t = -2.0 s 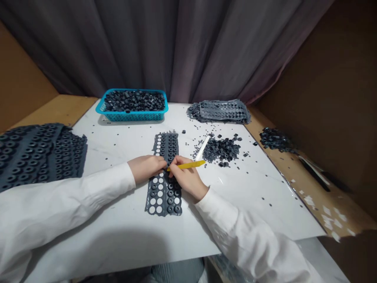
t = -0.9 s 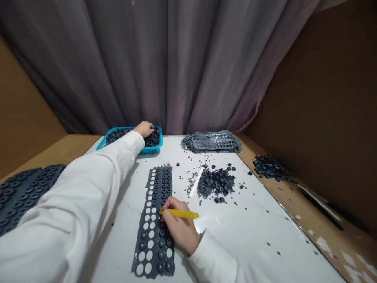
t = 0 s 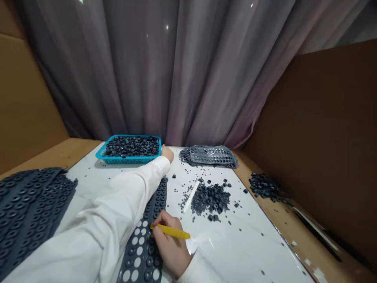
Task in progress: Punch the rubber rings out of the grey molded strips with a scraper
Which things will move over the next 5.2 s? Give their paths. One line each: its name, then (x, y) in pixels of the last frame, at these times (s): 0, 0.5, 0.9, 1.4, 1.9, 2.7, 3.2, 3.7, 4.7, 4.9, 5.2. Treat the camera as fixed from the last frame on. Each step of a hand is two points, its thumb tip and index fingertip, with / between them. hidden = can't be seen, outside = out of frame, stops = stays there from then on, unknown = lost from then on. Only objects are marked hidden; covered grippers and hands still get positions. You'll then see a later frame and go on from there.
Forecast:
yellow scraper: (170, 231) (171, 229) (172, 229) (174, 226) (173, 216) (171, 212) (169, 204) (173, 194) (168, 199) (169, 196) (173, 194)
left hand: (171, 156)/(173, 155) (155, 140)/(152, 137) (120, 159)/(122, 155) (128, 153)/(126, 149) (144, 220)/(149, 217) (149, 218)/(150, 218) (148, 201)/(147, 207) (140, 199)/(145, 196) (149, 199)/(150, 202) (146, 189)/(146, 191) (145, 195)/(149, 195)
right hand: (159, 226)/(154, 230) (158, 224)/(155, 230) (157, 225)/(154, 229) (159, 224)/(156, 227) (159, 213)/(159, 219) (157, 212)/(157, 219) (156, 206)/(157, 217) (159, 197)/(157, 206) (157, 201)/(158, 210) (158, 198)/(158, 208) (160, 195)/(158, 204)

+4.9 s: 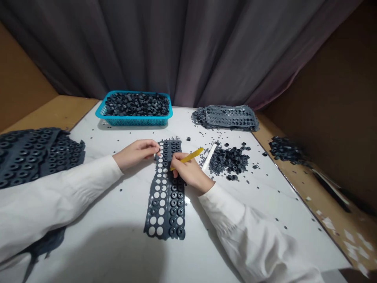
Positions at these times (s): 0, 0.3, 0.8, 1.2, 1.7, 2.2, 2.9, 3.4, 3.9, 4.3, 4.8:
yellow scraper: (188, 158) (192, 156) (189, 157) (189, 157) (187, 158) (190, 154) (186, 153) (190, 149) (186, 150) stops
handful of black rubber rings: (155, 155) (151, 162) (152, 163) (160, 162) (146, 146) (147, 143) (148, 140) (160, 149) hidden hidden hidden
left hand: (161, 151)/(161, 153) (160, 157)/(164, 157) (161, 153)/(164, 160) (166, 167)/(166, 163) (160, 148)/(159, 150) (162, 155)/(165, 152) (160, 141)/(159, 143) (166, 155)/(168, 152) (167, 156)/(169, 158) (134, 109)/(133, 107) (122, 88)/(120, 89)
right hand: (175, 160)/(177, 169) (176, 157)/(176, 165) (174, 158)/(175, 167) (175, 158)/(176, 167) (176, 158)/(177, 168) (175, 154)/(174, 161) (175, 154)/(176, 162) (176, 150)/(174, 156) (176, 149)/(175, 158) stops

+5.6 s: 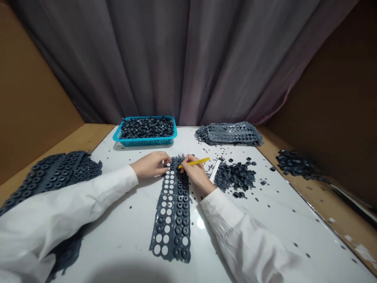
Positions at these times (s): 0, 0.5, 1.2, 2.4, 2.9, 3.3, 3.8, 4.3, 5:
yellow scraper: (194, 163) (190, 164) (193, 158) (192, 157) (192, 156) (195, 155) (194, 156) stops
handful of black rubber rings: hidden hidden (166, 159) (168, 163) (161, 151) (166, 155) (164, 155) (162, 155) (172, 157)
left hand: (168, 166)/(170, 164) (174, 170)/(175, 170) (172, 154)/(173, 155) (173, 166)/(175, 165) (170, 152)/(170, 154) (169, 151)/(173, 150) (168, 152)/(168, 154) (166, 153)/(169, 150) (175, 162)/(175, 161)
right hand: (184, 164)/(185, 166) (180, 165)/(182, 167) (182, 160)/(183, 162) (178, 161)/(180, 163) (178, 161)/(180, 163) stops

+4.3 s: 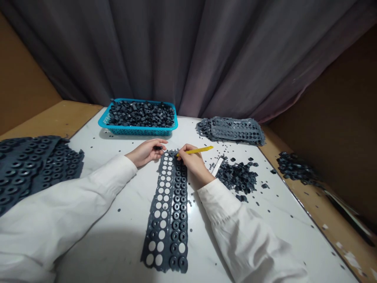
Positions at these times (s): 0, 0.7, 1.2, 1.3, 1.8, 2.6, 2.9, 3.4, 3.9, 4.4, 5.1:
yellow scraper: (194, 151) (193, 153) (193, 152) (193, 152) (188, 169) (205, 167) (216, 167) (261, 153) (305, 153) (234, 212) (221, 239)
handful of black rubber rings: (158, 148) (170, 151) (166, 150) (165, 150) (158, 149) hidden hidden hidden hidden hidden hidden
single black rubber ring: hidden hidden hidden hidden (171, 142) (182, 143) (186, 142) (233, 129) hidden hidden hidden
left hand: (163, 147)/(167, 143) (173, 157)/(173, 157) (166, 132)/(163, 135) (164, 132)/(161, 136) (170, 136)/(170, 142) (182, 136)/(188, 142) (155, 114)/(154, 122) (130, 110)/(132, 105) (158, 143)/(161, 132) (175, 241)/(179, 235) (183, 235)/(183, 234)
right hand: (180, 152)/(180, 155) (178, 153)/(179, 156) (178, 153)/(179, 156) (178, 153)/(179, 156) (171, 150)/(182, 147) (179, 148)/(192, 145) (182, 147)/(197, 144) (237, 134)/(247, 133) (298, 141)/(298, 144) (203, 204)/(197, 208) (196, 236)/(192, 243)

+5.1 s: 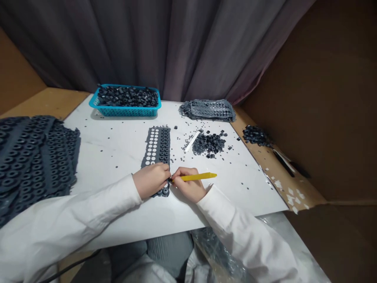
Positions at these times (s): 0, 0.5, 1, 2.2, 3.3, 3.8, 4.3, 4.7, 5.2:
yellow scraper: (193, 177) (194, 178) (196, 177) (203, 180) (199, 193) (205, 189) (197, 165) (198, 173) (196, 175)
handful of black rubber rings: hidden hidden (160, 177) (154, 168) hidden (165, 175) (158, 174) (155, 167) (153, 159)
left hand: (167, 179)/(168, 180) (166, 171)/(166, 175) (167, 181)/(170, 178) (154, 172)/(156, 168) (170, 189)/(171, 194) (165, 173)/(168, 173) (162, 170)/(167, 170) (166, 172)/(166, 172) (168, 177)/(169, 178)
right hand: (176, 178)/(173, 182) (176, 177)/(175, 183) (178, 177)/(175, 179) (183, 181)/(182, 182) (179, 191)/(185, 197) (183, 184)/(185, 185) (176, 167)/(179, 163) (176, 173)/(183, 173) (176, 174)/(182, 176)

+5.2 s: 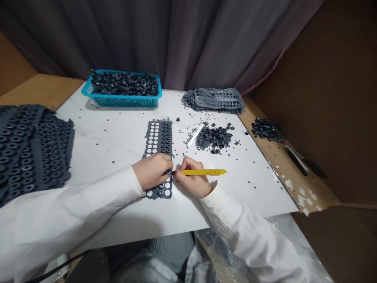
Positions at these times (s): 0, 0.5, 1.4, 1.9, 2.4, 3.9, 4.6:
yellow scraper: (199, 172) (200, 168) (201, 166) (201, 162) (200, 162) (199, 155) (199, 150)
handful of black rubber rings: (152, 155) (149, 147) (154, 142) (154, 137) (155, 131) hidden hidden
left hand: (168, 174)/(170, 174) (161, 149)/(161, 150) (166, 145)/(165, 146) (171, 165)/(173, 163) (167, 134)/(166, 134) (169, 130)/(169, 130) (167, 142)/(166, 144)
right hand: (178, 171)/(184, 173) (177, 170)/(184, 171) (178, 168)/(185, 169) (180, 162)/(185, 163) (179, 163)/(185, 163) (180, 156)/(184, 158) (180, 154)/(185, 154)

